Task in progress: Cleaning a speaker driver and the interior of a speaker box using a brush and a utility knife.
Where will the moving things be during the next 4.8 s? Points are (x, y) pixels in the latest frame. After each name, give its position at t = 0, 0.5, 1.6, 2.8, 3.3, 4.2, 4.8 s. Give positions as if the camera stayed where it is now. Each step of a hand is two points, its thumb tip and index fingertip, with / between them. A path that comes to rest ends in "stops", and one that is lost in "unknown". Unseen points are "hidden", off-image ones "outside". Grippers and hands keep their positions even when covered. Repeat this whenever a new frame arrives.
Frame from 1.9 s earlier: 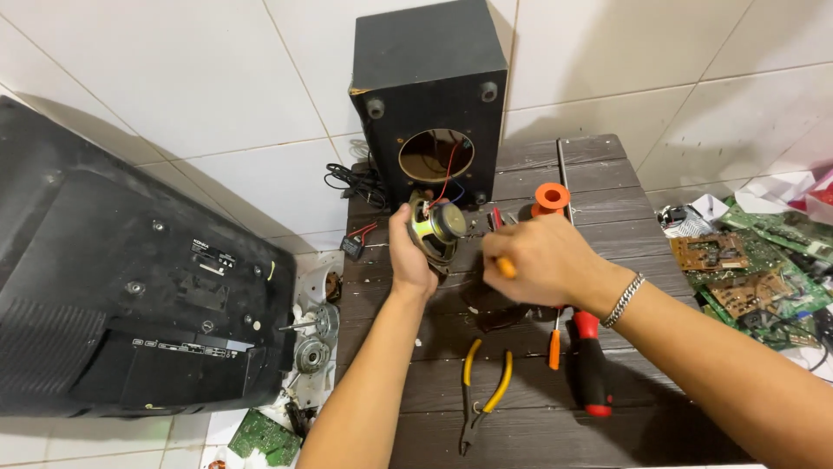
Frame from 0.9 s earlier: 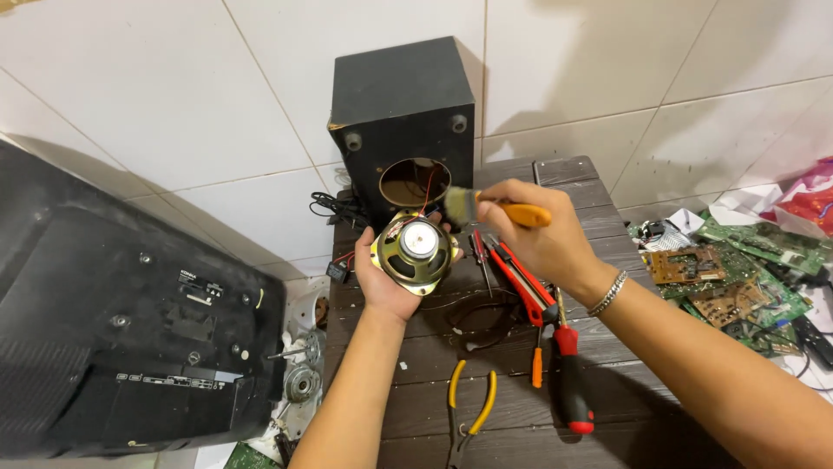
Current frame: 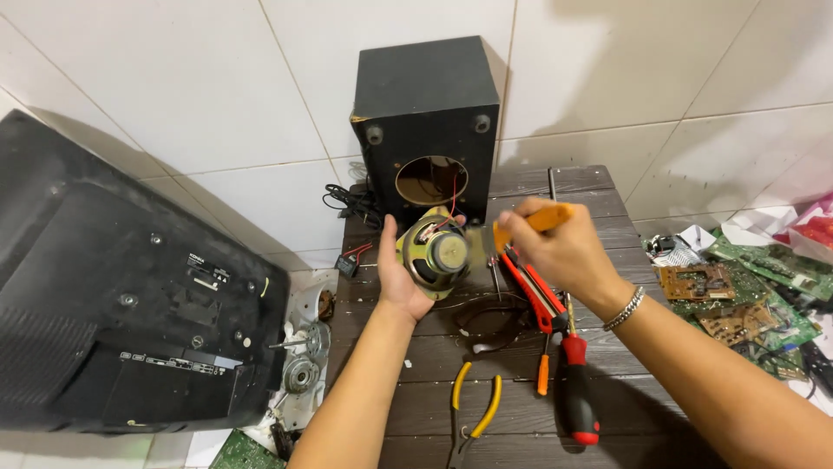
orange-handled paintbrush: (517, 229) (496, 223) (570, 205) (528, 235) (523, 251) stops
red and black utility knife: (532, 289) (532, 289) (532, 289) (532, 289) (532, 289) (532, 289) (539, 261)
left hand: (384, 217)/(443, 210) (410, 225)/(441, 205) (407, 230)/(434, 207) (383, 228)/(414, 205) (393, 226)/(418, 206) (409, 235)/(415, 214) (403, 239)/(415, 216)
right hand: (501, 224)/(502, 237) (484, 222)/(480, 228) (564, 216)/(556, 194) (549, 260)/(523, 246) (543, 237)/(543, 224) (536, 311)/(574, 311) (564, 260)/(565, 238)

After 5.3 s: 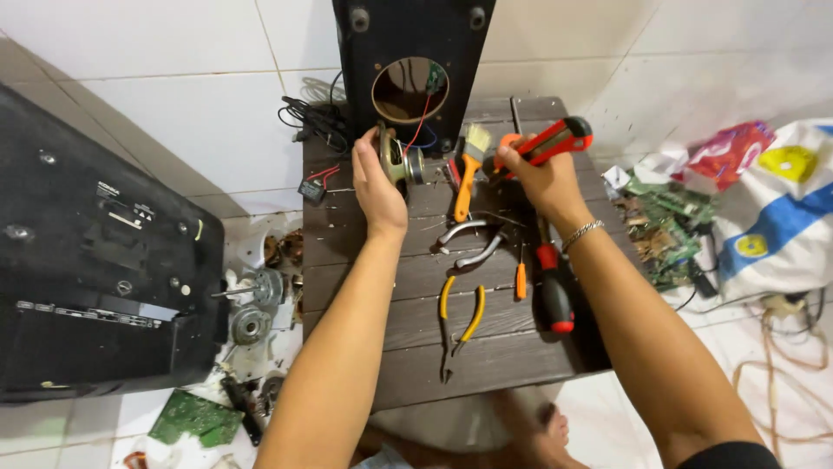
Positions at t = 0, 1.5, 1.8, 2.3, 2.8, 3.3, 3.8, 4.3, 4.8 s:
round metal speaker driver: (401, 163) (407, 151) (405, 148) (408, 145) (395, 147) stops
red and black utility knife: (544, 143) (476, 119) (474, 114) (469, 117) (470, 143) (480, 144) (483, 144) (478, 151) (479, 152)
left hand: (359, 142)/(380, 125) (367, 135)/(394, 116) (365, 135)/(391, 114) (372, 128)/(403, 108) (365, 126)/(393, 107) (366, 129)/(393, 112) stops
right hand: (492, 151)/(506, 151) (415, 110)/(413, 106) (414, 106)/(412, 106) (409, 98)/(410, 96) (398, 132)/(401, 128) (402, 149)/(406, 142) (411, 140)/(412, 132) (405, 149)/(407, 141) (407, 150)/(407, 141)

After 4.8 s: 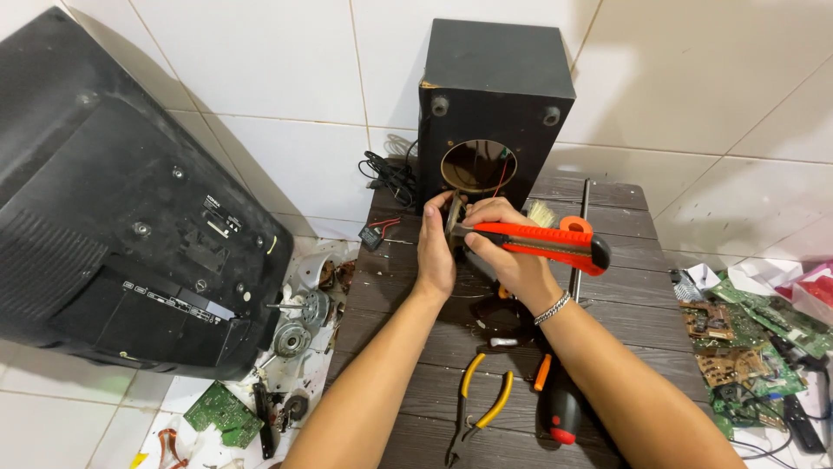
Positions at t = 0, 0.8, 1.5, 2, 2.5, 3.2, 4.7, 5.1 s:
red and black utility knife: (538, 242) (542, 236) (540, 234) (543, 228) (539, 225) stops
right hand: (466, 231)/(468, 223) (472, 229)/(473, 221) (468, 230)/(469, 221) (477, 214)/(479, 201) (474, 207)/(479, 193) (472, 201)/(479, 187) stops

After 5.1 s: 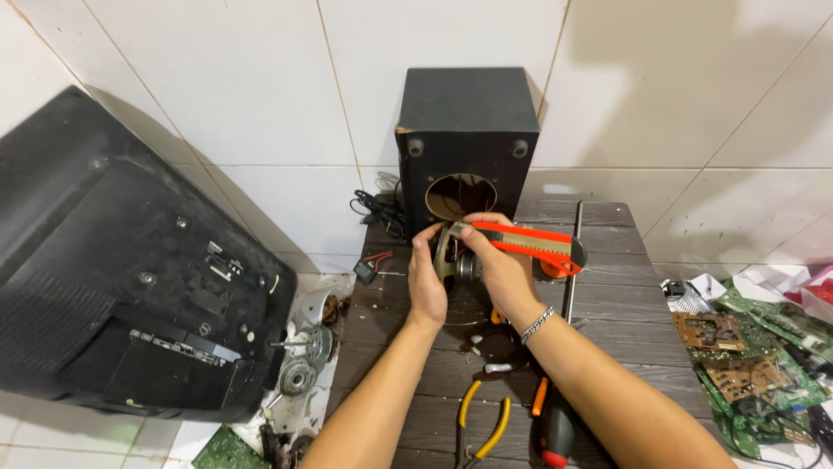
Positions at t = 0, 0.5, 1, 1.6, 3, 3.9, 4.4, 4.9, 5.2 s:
round metal speaker driver: (453, 258) (450, 259) (438, 253) (439, 263) stops
red and black utility knife: (523, 244) (521, 253) (513, 265) stops
left hand: (417, 238)/(449, 223) (417, 240)/(447, 226) (405, 235)/(441, 223) (405, 219)/(449, 223) (415, 220)/(428, 229) (414, 221)/(428, 232) (420, 216)/(428, 228) (420, 221)/(427, 230) (419, 224)/(429, 231)
right hand: (457, 228)/(461, 218) (455, 239)/(456, 232) (447, 260)/(447, 253) (448, 255)/(450, 245) (441, 264)/(440, 255) stops

